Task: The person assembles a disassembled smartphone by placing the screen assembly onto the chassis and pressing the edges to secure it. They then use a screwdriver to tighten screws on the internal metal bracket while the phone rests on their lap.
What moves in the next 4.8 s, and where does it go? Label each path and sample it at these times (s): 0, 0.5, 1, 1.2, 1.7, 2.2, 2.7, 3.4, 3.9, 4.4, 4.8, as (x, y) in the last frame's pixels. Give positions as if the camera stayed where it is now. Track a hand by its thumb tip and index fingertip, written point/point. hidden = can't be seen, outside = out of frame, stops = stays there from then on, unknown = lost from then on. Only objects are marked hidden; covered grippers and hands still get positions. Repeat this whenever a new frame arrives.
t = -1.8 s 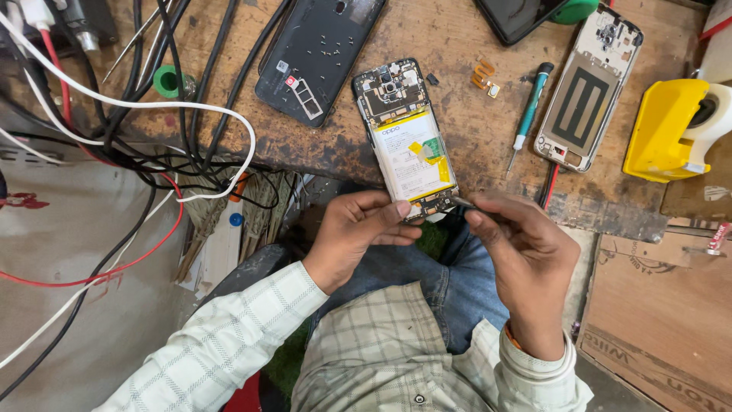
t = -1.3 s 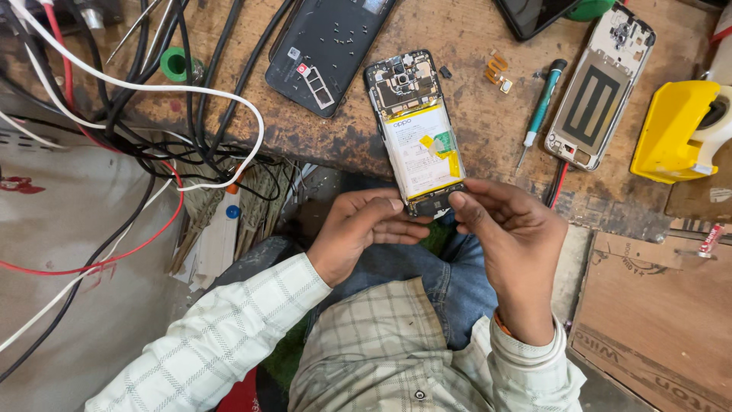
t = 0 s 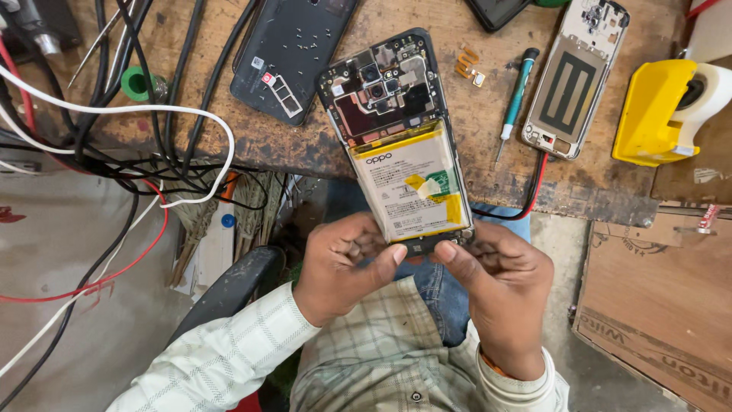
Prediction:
opened smartphone with exposed battery: (395, 143) (375, 162) (357, 169) (365, 175) (367, 181) (376, 150) (400, 132) (615, 46) (475, 99) (468, 19) (486, 4)
silver phone midframe: (575, 78) (575, 78) (575, 78) (575, 78) (586, 66) (635, 23) (673, 9) outside outside outside outside
small black speaker cover: (430, 244) (426, 247) (395, 253) (396, 258) (395, 260) (403, 235) (423, 220) (595, 154) (479, 200) (489, 130) (511, 119)
left hand: (400, 253)/(407, 228) (407, 265)/(417, 239) (386, 232)/(391, 170) (389, 239)/(394, 174) (391, 243)/(401, 183) (400, 217)/(408, 150) (421, 199)/(433, 130) (601, 120)/(636, 72) (463, 131)/(504, 81) (413, 10)/outside (429, 3)/outside
right hand: (447, 250)/(450, 224) (441, 257)/(439, 231) (447, 242)/(457, 209) (595, 132)/(612, 136) (608, 121)/(620, 103) (639, 105)/(635, 85) (695, 62)/(685, 61) outside (722, 171)/outside outside (697, 35)/outside

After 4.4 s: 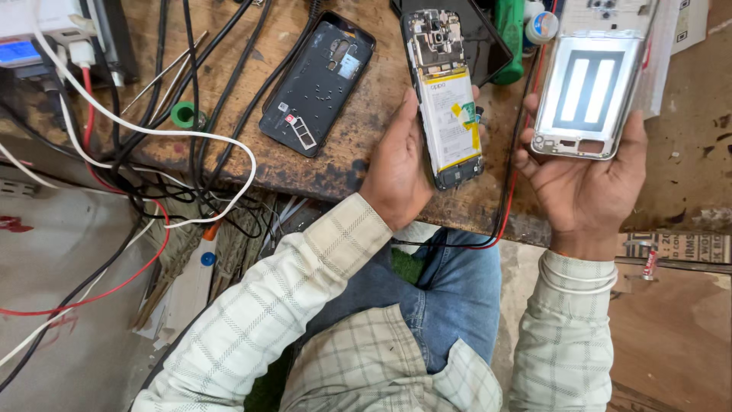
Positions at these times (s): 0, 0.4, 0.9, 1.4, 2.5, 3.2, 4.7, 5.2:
opened smartphone with exposed battery: (443, 100) (454, 92) (450, 88) (461, 123) (432, 217) (438, 221) (475, 167) (452, 157)
silver phone midframe: (592, 69) (535, 71) (454, 83) (458, 122) (525, 233) (433, 221) (463, 172) (441, 162)
small black speaker cover: (460, 174) (475, 167) hidden hidden (425, 282) hidden hidden hidden
left hand: (406, 91)/(462, 77) (417, 88)/(454, 65) (434, 92)/(446, 54) (421, 106)/(474, 112) (410, 202)/(439, 192) (427, 212)/(443, 185) (464, 159)/(481, 151) (435, 144)/(451, 133)
right hand: (648, 117)/(572, 89) (581, 117)/(534, 89) (460, 154)/(475, 103) (446, 185)/(463, 139) (598, 128)/(581, 116) (462, 128)/(479, 94) (548, 87)/(524, 96) (533, 89)/(469, 108)

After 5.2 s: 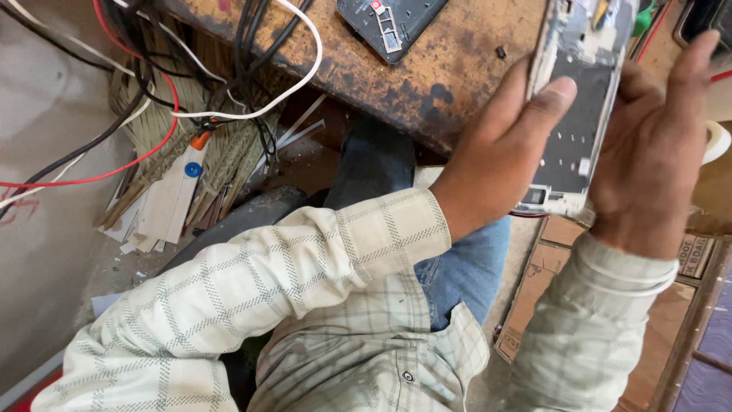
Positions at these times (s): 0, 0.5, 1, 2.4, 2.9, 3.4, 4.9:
opened smartphone with exposed battery: (572, 105) (484, 236) (437, 365) (509, 133) (479, 139) (486, 132) (488, 129)
silver phone midframe: (574, 103) (484, 239) (434, 369) (507, 140) (478, 144) (486, 134) (489, 123)
left hand: (566, 81)/(576, 76) (408, 264)/(447, 253) (425, 343)/(430, 330) (470, 119)/(461, 99) (467, 146)/(455, 124) (447, 117)/(449, 103) (471, 134)/(474, 102)
right hand: (698, 46)/(596, 54) (579, 218)/(544, 215) (453, 351)/(437, 343) (596, 175)/(580, 150) (519, 166)/(524, 153) (538, 157)/(532, 146) (524, 156)/(544, 134)

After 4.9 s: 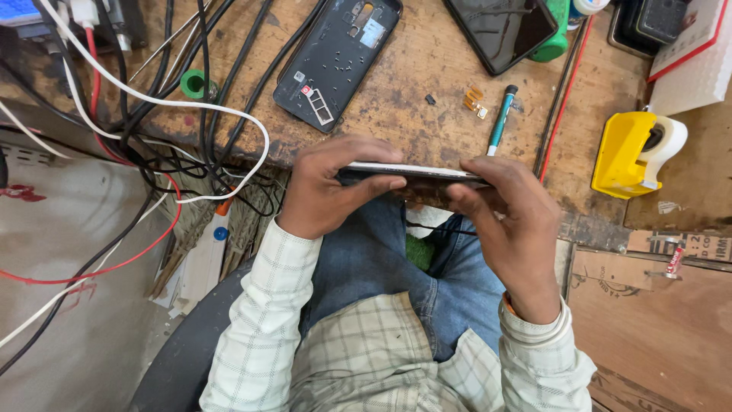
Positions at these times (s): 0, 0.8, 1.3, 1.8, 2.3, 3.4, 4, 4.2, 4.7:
opened smartphone with exposed battery: (414, 176) (422, 176) (417, 174) (425, 179) (429, 202) (425, 204) (414, 216) (402, 207) (381, 206)
silver phone midframe: (414, 171) (422, 173) (417, 169) (425, 175) (429, 198) (425, 203) (414, 215) (402, 206) (381, 205)
left hand: (399, 184)/(394, 157) (407, 185)/(408, 163) (405, 182)/(405, 157) (405, 178)/(401, 161) (406, 248)/(417, 204) (439, 261)/(400, 157) (434, 272)/(392, 160) (423, 258)/(375, 155) (406, 256)/(361, 164)
right hand: (455, 192)/(467, 170) (424, 184)/(420, 156) (471, 178)/(476, 156) (431, 192)/(414, 164) (487, 203)/(492, 189) (466, 239)/(486, 225) (468, 228)/(504, 209) (482, 236)/(500, 196) (479, 216)/(497, 190)

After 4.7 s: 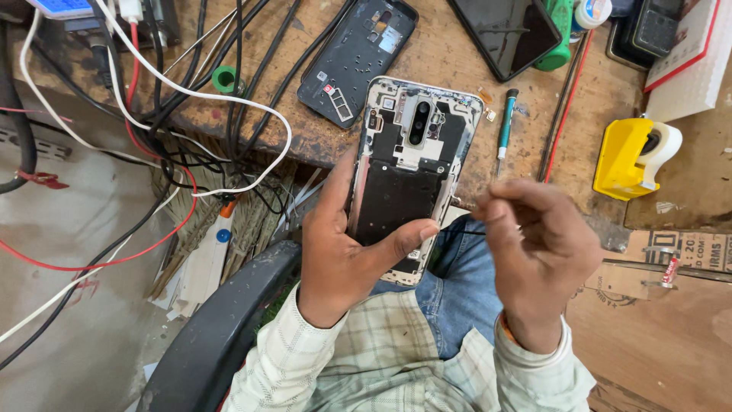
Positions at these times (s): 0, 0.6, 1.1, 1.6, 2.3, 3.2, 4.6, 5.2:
opened smartphone with exposed battery: (409, 181) (405, 187) (410, 198) (412, 197) (391, 171) (402, 165) (414, 178) (418, 218)
silver phone midframe: (409, 180) (405, 186) (410, 197) (412, 196) (391, 170) (397, 165) (412, 180) (417, 218)
left hand: (434, 224)/(391, 145) (420, 231)/(396, 148) (424, 237)/(397, 150) (426, 238)/(398, 148) (415, 213)/(387, 141) (374, 191)/(420, 141) (435, 201)/(388, 132) (439, 236)/(383, 134)
right hand: (496, 196)/(512, 174) (459, 225)/(505, 185) (454, 234)/(493, 232) (451, 240)/(515, 224) (466, 247)/(476, 208) (492, 254)/(480, 240) (459, 199)/(463, 182) (468, 235)/(473, 216)

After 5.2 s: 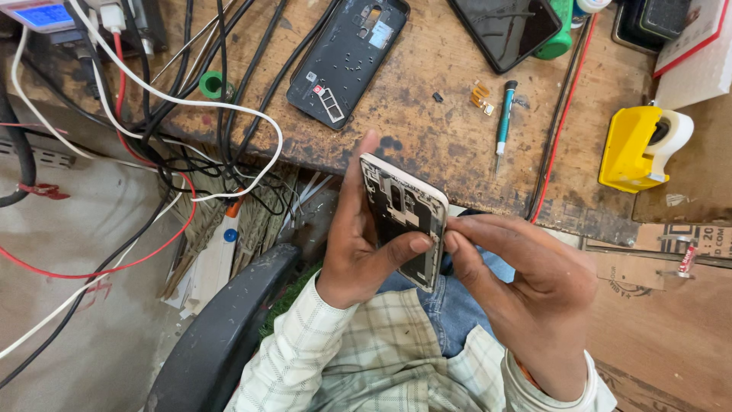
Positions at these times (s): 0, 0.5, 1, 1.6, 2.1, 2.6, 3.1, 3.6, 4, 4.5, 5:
opened smartphone with exposed battery: (405, 222) (403, 224) (362, 226) (277, 208) (222, 145) (218, 19) (271, 41) (211, 36) (216, 24) (272, 39) (289, 51)
silver phone midframe: (404, 222) (402, 224) (360, 229) (302, 202) (254, 134) (265, 12) (302, 49) (251, 37) (261, 28) (310, 51) (331, 62)
silver SIM tray: (331, 105) (331, 105) (331, 105) (331, 105) (316, 103) (332, 93) (314, 4) outside (261, 0) (321, 65) (334, 85)
red and white SIM card: (318, 89) (318, 89) (318, 89) (318, 89) (318, 89) (318, 89) (315, 90) (313, 91) (330, 80) (362, 62) (358, 89)
left hand: (425, 241)/(369, 136) (424, 245)/(370, 143) (330, 245)/(349, 206) (297, 256)/(239, 164) (261, 183)/(187, 111) outside (287, 37)/(288, 21) (222, 2)/(226, 2) (237, 14)/(245, 8) (293, 76)/(290, 65) (314, 99)/(307, 82)
right hand: (455, 238)/(460, 218) (453, 244)/(451, 232) (398, 264)/(398, 229) (350, 100)/(357, 89) (323, 95)/(331, 95) (324, 81)/(331, 80) (337, 3)/(334, 5) (310, 92)/(306, 77) (320, 94)/(325, 84) (359, 65)/(356, 44) (352, 88)/(348, 62)

